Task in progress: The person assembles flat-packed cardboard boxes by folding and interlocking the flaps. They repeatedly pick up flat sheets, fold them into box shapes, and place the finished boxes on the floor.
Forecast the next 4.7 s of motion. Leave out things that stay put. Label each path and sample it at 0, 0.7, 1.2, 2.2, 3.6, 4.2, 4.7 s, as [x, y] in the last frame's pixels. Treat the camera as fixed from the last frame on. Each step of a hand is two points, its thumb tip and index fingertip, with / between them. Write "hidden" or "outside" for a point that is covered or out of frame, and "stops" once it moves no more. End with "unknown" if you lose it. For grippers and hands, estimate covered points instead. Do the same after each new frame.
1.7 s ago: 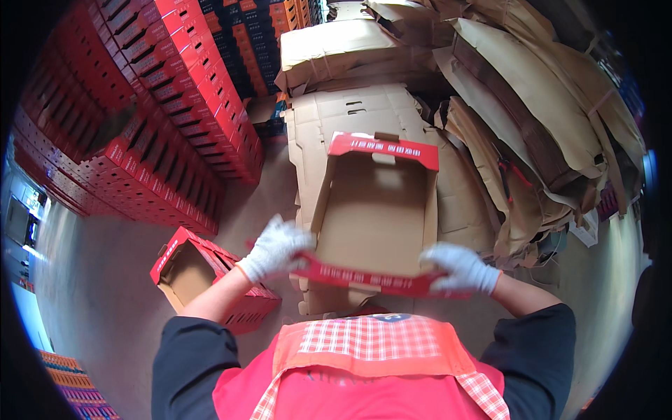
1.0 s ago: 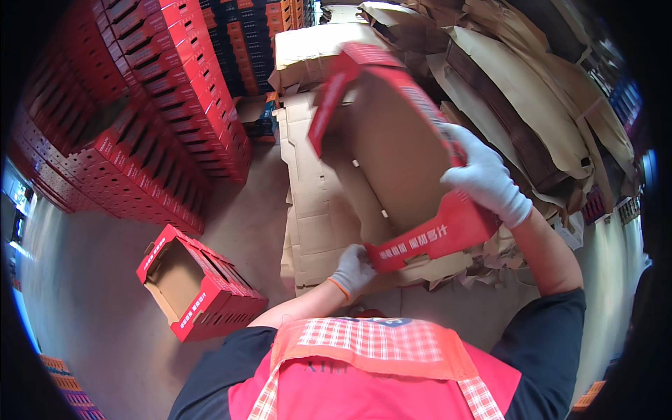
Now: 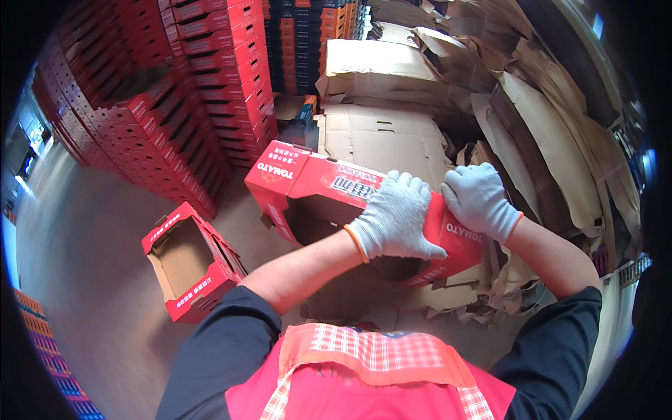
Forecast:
red cardboard tomato box: [362, 210] [396, 187] [449, 199] [461, 197] [164, 256] [174, 250] [174, 250]
red cardboard tomato box: [378, 152] [378, 152] [378, 152] [378, 152] [378, 152] [378, 152] [399, 198]
left hand: [440, 256]/[419, 201] [345, 292]/[347, 224] [447, 288]/[474, 233] [445, 283]/[446, 221] [235, 311]/[229, 305] [286, 288]/[276, 269] [311, 198]/[303, 210]
right hand: [439, 186]/[452, 190] [457, 181]/[452, 164] [494, 212]/[489, 211] [441, 186]/[438, 175] [208, 297]/[185, 280] [308, 272]/[308, 258] [442, 212]/[456, 206]

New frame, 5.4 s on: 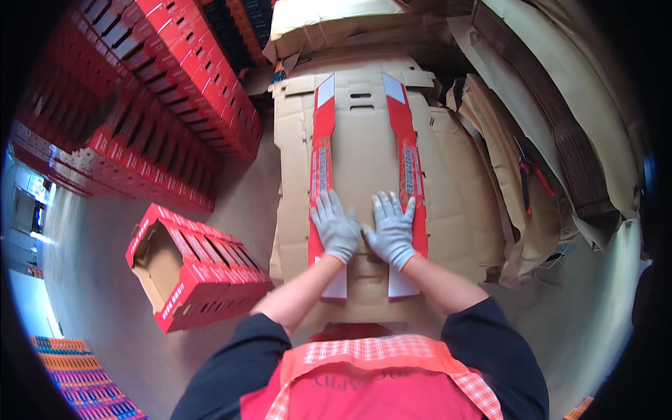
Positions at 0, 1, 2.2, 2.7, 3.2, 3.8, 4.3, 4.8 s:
red cardboard tomato box: [364, 184] [317, 263] [314, 266] [316, 263] [252, 248] [219, 237] [221, 232] [223, 242]
left hand: [345, 211]/[323, 187] [326, 291]/[309, 286] [291, 254]/[278, 227] [318, 259]/[323, 248] [387, 310]/[354, 223] [392, 258]/[349, 183] [399, 268]/[350, 196] [394, 262]/[340, 177]
right hand: [373, 222]/[383, 194] [430, 261]/[428, 245] [405, 246]/[413, 213] [448, 188]/[428, 121] [356, 117]/[381, 97] [396, 155]/[425, 158] [353, 150]/[384, 152] [332, 131]/[356, 131]

